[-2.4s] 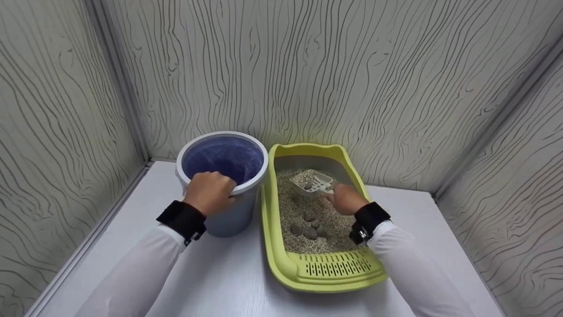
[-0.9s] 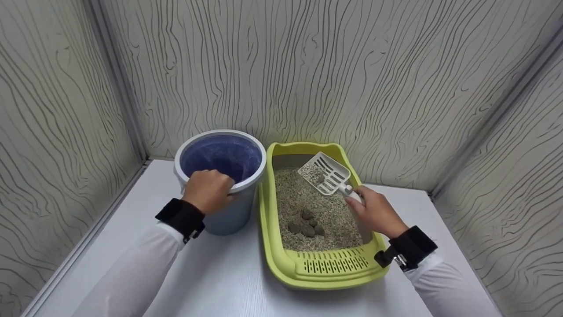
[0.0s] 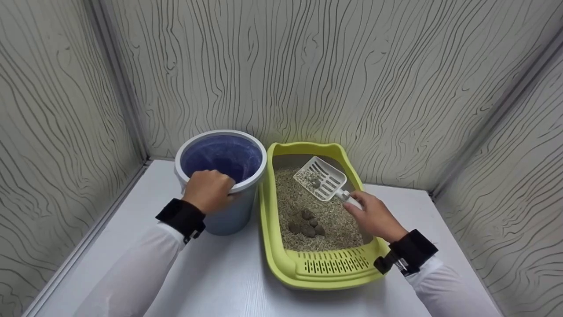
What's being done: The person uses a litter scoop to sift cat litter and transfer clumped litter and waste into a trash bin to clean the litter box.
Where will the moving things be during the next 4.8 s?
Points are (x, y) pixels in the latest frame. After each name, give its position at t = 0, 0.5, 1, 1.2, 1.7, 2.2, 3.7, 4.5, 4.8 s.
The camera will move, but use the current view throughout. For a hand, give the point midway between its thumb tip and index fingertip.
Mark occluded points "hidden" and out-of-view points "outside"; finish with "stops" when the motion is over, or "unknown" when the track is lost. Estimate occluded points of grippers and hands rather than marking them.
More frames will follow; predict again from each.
gray litter clump: (316, 183) (315, 183) (321, 178) (324, 176) (330, 171) (319, 180) (328, 174) stops

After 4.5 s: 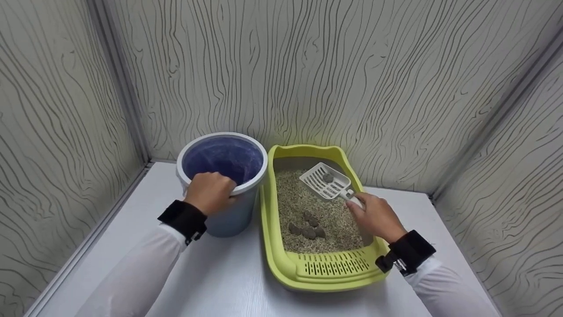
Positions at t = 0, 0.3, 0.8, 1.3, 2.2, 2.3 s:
gray litter clump: (327, 178) (327, 177) (328, 177) (327, 176) (312, 177) hidden
right hand: (356, 212) (356, 212) (356, 213) (357, 213) (352, 200) unknown

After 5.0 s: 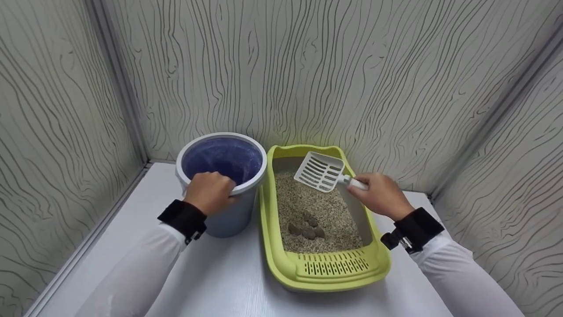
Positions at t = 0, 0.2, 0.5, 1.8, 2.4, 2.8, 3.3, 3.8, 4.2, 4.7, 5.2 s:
white slotted litter scoop: (323, 173) (328, 185) (334, 196) (327, 207) (326, 204) (323, 203) (316, 205) (299, 205) (293, 200) (311, 186) (318, 178)
gray litter clump: (307, 216) (307, 216) (307, 216) (307, 216) (307, 216) (305, 215) (301, 213) (284, 211) (291, 203) (299, 192) (308, 180)
right hand: (355, 195) (361, 201) (364, 208) (354, 216) (351, 214) (349, 213) (339, 217) (321, 223) (311, 216) (334, 205) (345, 201)

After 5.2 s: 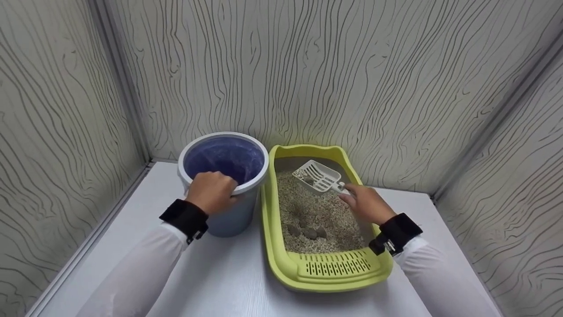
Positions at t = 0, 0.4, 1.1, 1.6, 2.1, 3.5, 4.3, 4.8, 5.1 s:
gray litter clump: (310, 180) (309, 177) (316, 173) (328, 167) (319, 176) (314, 179) (315, 174) stops

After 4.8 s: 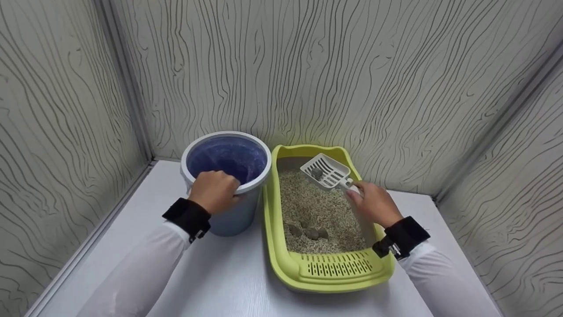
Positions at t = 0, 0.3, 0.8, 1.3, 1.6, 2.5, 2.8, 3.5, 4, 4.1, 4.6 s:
white slotted litter scoop: (328, 173) (329, 170) (316, 146) (270, 137) (254, 140) (253, 142) (254, 144) (292, 144) (334, 192) (338, 203) (346, 235)
gray litter clump: (317, 173) (317, 171) (303, 147) (259, 142) (249, 147) hidden hidden hidden hidden hidden hidden
right hand: (355, 197) (357, 194) (345, 174) (301, 162) (288, 158) (286, 157) (289, 161) (325, 169) (366, 207) (371, 217) (378, 235)

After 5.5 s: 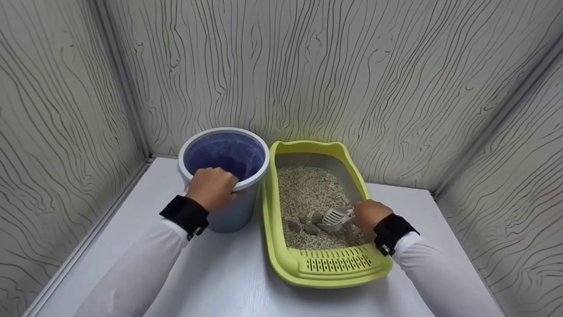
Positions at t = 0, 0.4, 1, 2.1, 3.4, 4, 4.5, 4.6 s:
white slotted litter scoop: (334, 219) (329, 214) (317, 210) (306, 184) (329, 178) (326, 182) stops
gray litter clump: (318, 217) (313, 215) (305, 209) hidden (313, 182) stops
right hand: (361, 228) (353, 223) (342, 222) (328, 206) (358, 205) (356, 210) stops

